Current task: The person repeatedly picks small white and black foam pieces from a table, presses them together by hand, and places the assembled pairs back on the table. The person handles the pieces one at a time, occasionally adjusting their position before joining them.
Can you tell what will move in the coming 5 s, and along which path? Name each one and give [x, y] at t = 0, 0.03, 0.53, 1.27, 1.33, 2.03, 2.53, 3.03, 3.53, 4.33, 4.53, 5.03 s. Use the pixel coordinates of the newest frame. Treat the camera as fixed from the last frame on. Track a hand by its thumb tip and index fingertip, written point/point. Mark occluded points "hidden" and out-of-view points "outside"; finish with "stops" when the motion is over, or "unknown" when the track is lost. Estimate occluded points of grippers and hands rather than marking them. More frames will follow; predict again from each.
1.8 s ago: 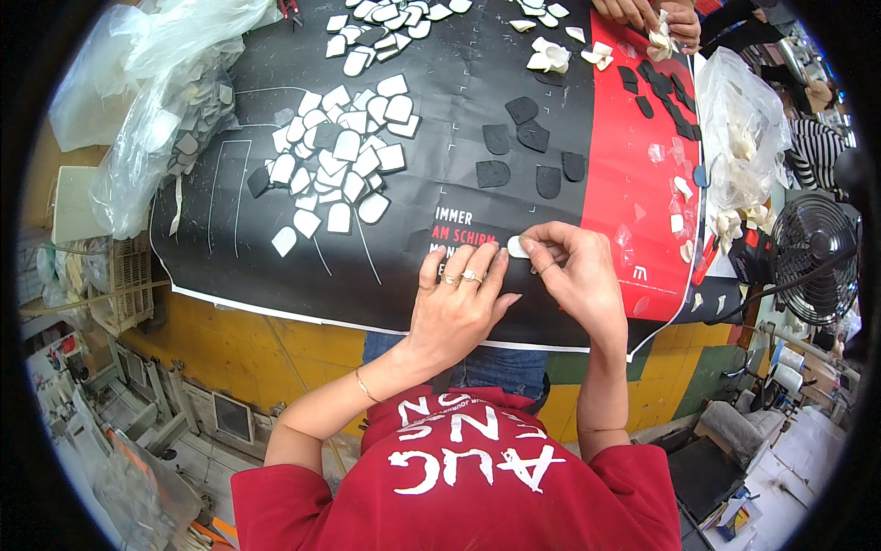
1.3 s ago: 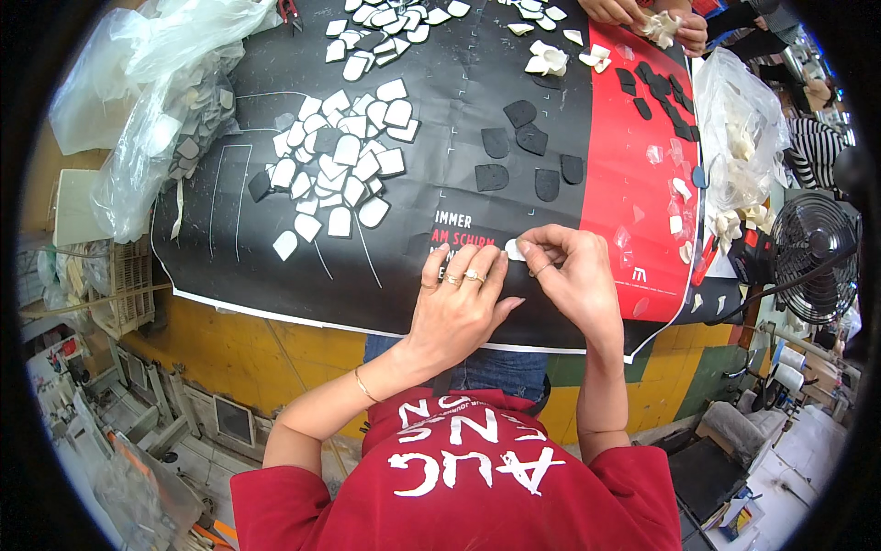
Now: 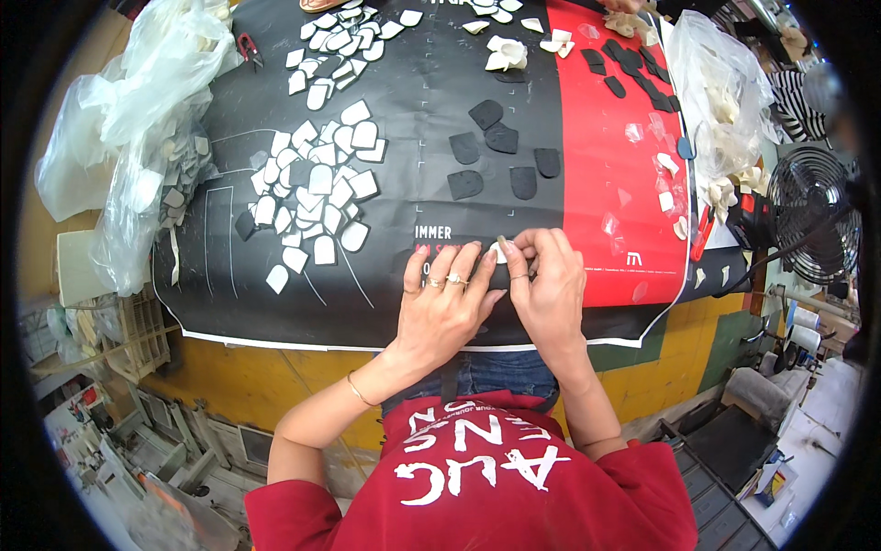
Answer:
white adhesive piece: [498, 252] [500, 250] [504, 249] [361, 217] stops
black foam piece: [546, 163] [546, 163] [546, 163] [513, 237] [510, 244] [483, 229] [495, 235] stops
white adhesive piece: [666, 201] [666, 201] [666, 201] [666, 201] [666, 201] [675, 192] [590, 254] [557, 258] [557, 257] [618, 246] [656, 252] [627, 261]
left hand: [489, 293]/[488, 258] [488, 293]/[488, 257] [483, 289]/[480, 255] [494, 303]/[491, 261] [495, 299]/[495, 257] [474, 280]/[476, 241] [541, 293]/[540, 259] [540, 280]/[543, 263] [542, 279]/[543, 262] [551, 243]/[554, 238] [592, 216]/[591, 195] [610, 260]/[606, 255]
right hand: [508, 246]/[523, 240] [509, 246]/[525, 236] [537, 224]/[554, 204] [515, 272]/[528, 247] [517, 275]/[525, 252] [663, 201]/[684, 177] [606, 267]/[656, 220] [556, 288]/[611, 269] [563, 284]/[620, 263] [637, 265]/[689, 245] [670, 269]/[717, 254] [641, 264]/[672, 239]

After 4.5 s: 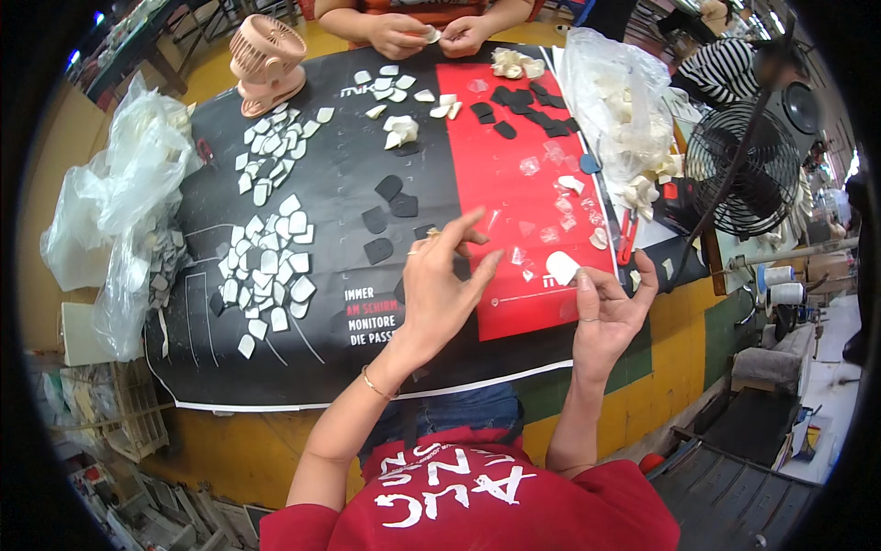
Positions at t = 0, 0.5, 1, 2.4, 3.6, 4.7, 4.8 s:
white adhesive piece: [562, 267] [528, 282] [516, 277] [503, 273] stops
left hand: [491, 251]/[486, 234] [510, 285]/[511, 282] [498, 305]/[504, 287] [490, 298]/[493, 284] stops
right hand: [580, 278]/[630, 249] [547, 281]/[572, 250] [514, 303]/[516, 293] [505, 300]/[506, 289] stops

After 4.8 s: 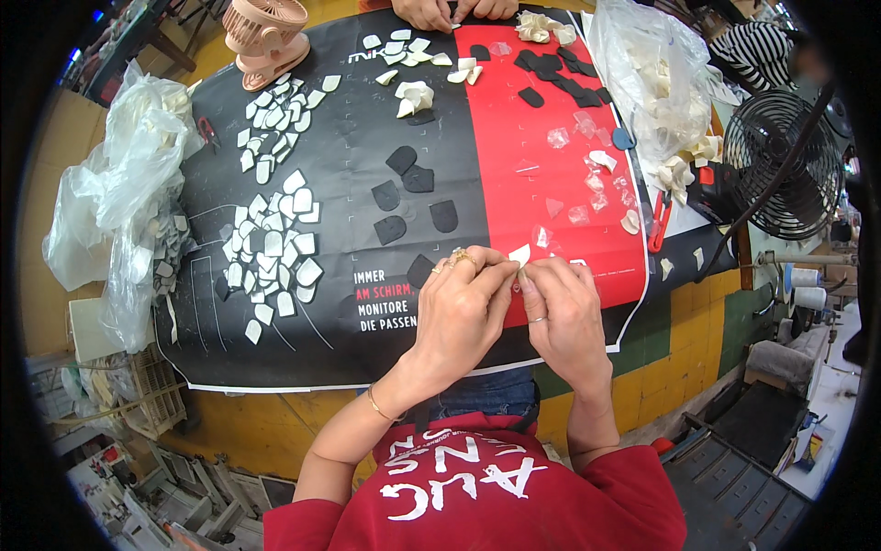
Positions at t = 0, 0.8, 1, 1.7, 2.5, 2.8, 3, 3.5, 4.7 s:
white adhesive piece: [520, 255] [541, 246] stops
white adhesive pieces: [465, 70] [465, 70] [465, 70] [508, 167] [550, 245] [522, 277] [487, 242] [492, 256] [504, 249]
left hand: [507, 281]/[510, 265] [487, 282]/[495, 251] [462, 279]/[464, 250] [489, 219]/[465, 169] [532, 229]/[542, 221] [497, 266]/[506, 258] [470, 258]/[474, 240] [480, 280]/[482, 256] [493, 265]/[497, 247]
right hand: [523, 282]/[525, 272] [571, 184]/[588, 190] [524, 113]/[534, 90] [523, 158]/[520, 142] [550, 242]/[551, 227] [528, 258]/[527, 245] [526, 261]/[533, 245] [503, 278]/[505, 266] [513, 266]/[516, 258]

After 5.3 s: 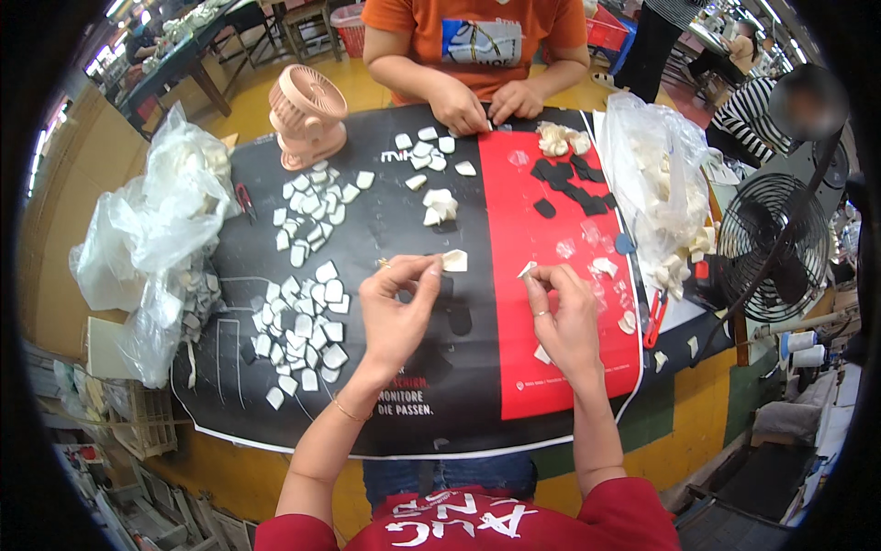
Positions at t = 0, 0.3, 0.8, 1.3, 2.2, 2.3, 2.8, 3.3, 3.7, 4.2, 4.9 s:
white adhesive pieces: [454, 260] [470, 260] [481, 271] [486, 278] [487, 279] [492, 278] [493, 279] [493, 286] [451, 269] [472, 358] [465, 394]
white adhesive piece: [527, 270] [506, 256] stops
left hand: [436, 268]/[440, 257] [452, 271]/[455, 257] [465, 293]/[471, 273] [472, 296]/[475, 278] [466, 290]/[468, 275] [470, 295]/[473, 278] [473, 302]/[477, 282] [472, 299]/[476, 289] [436, 276]/[439, 270] [451, 368]/[454, 354] [447, 406]/[445, 395]
right hand: [525, 283]/[533, 280] [497, 285]/[503, 278] [487, 291]/[481, 283] [486, 291]/[489, 287] [492, 298]/[497, 293] [488, 300]/[489, 291] [489, 297]/[492, 290] [489, 304]/[493, 300] [537, 289]/[544, 292] [473, 373]/[469, 347] [466, 398]/[464, 387]

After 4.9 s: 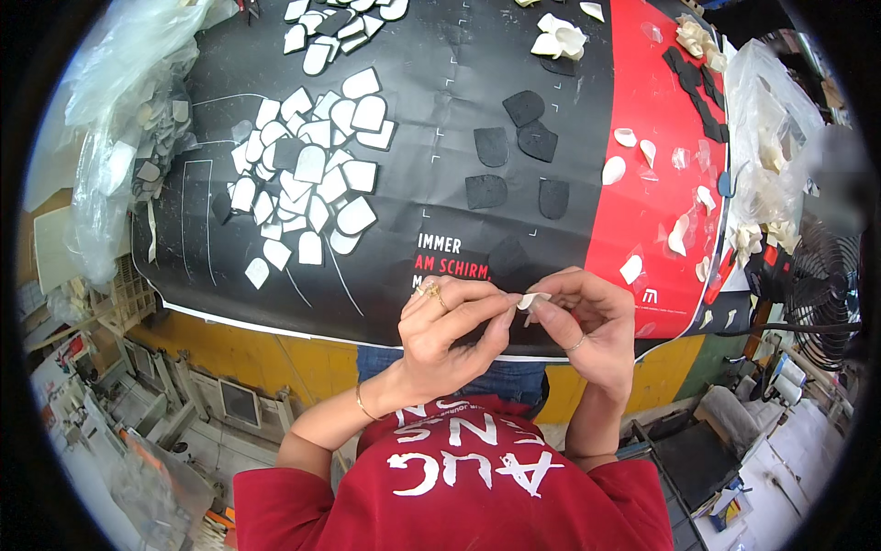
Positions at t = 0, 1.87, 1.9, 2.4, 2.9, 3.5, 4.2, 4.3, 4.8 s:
black foam piece: [508, 256] [486, 261] [486, 260] hidden hidden hidden hidden hidden hidden
white adhesive pieces: [533, 300] [508, 259] [508, 259] [503, 259] [506, 255] [503, 252] [395, 200] stops
white adhesive piece: [614, 169] [614, 169] [614, 169] [614, 169] [614, 169] [614, 169] [554, 257] [553, 267] [534, 265]
left hand: [503, 310]/[509, 298] [482, 297]/[484, 277] [482, 296]/[484, 277] [481, 295]/[494, 267] [486, 291]/[490, 264] [477, 292]/[477, 265] [520, 289]/[524, 255] [526, 279]/[531, 257] [514, 275]/[512, 261]
right hand: [534, 307]/[532, 290] [515, 258]/[518, 251] [515, 258]/[518, 250] [513, 258]/[517, 251] [515, 253]/[531, 252] [541, 227]/[561, 215] [558, 270]/[561, 262] [554, 286]/[552, 278] [535, 269]/[537, 250]

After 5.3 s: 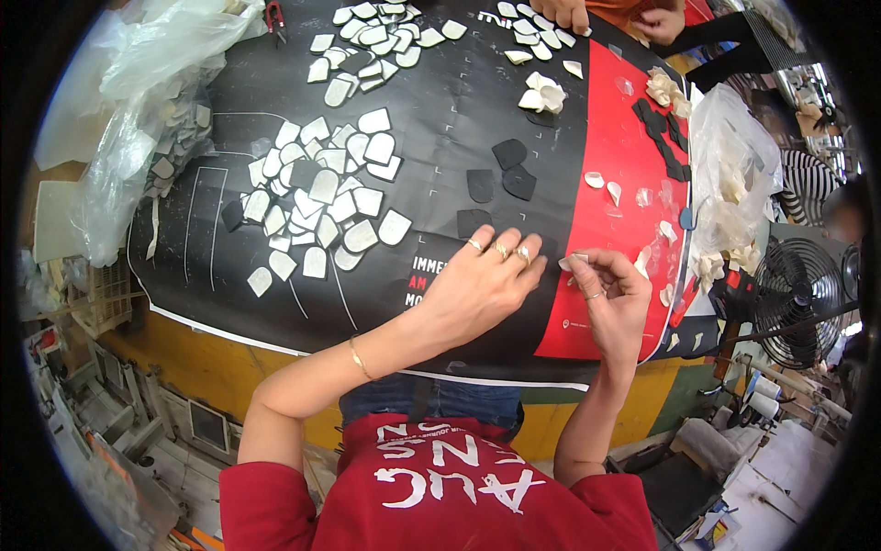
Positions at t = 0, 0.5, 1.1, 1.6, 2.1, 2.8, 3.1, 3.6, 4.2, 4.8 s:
white adhesive piece: [570, 262] [519, 288] [516, 291] [515, 287] [515, 287] [517, 281] [513, 287] [414, 217] stops
white adhesive piece: [614, 191] [614, 191] [614, 191] [614, 191] [614, 191] [614, 191] [614, 191] [613, 192] [532, 278] [521, 293]
black foam piece: [517, 266] [504, 299] [507, 301] hidden hidden hidden hidden hidden hidden hidden
left hand: [519, 288]/[539, 261] [482, 325]/[497, 295] [490, 328]/[497, 296] [490, 325]/[499, 295] [484, 323]/[499, 296] [485, 320]/[500, 294] [489, 317]/[499, 288] [385, 247]/[377, 225] [512, 284]/[514, 252] [501, 303]/[500, 294]
right hand: [573, 264]/[573, 254] [524, 284]/[526, 279] [518, 286]/[525, 281] [517, 285]/[524, 280] [520, 279]/[529, 277] [530, 256]/[559, 245] [519, 258]/[545, 245] [597, 189]/[608, 181] [536, 268]/[541, 258] [522, 298]/[517, 280]

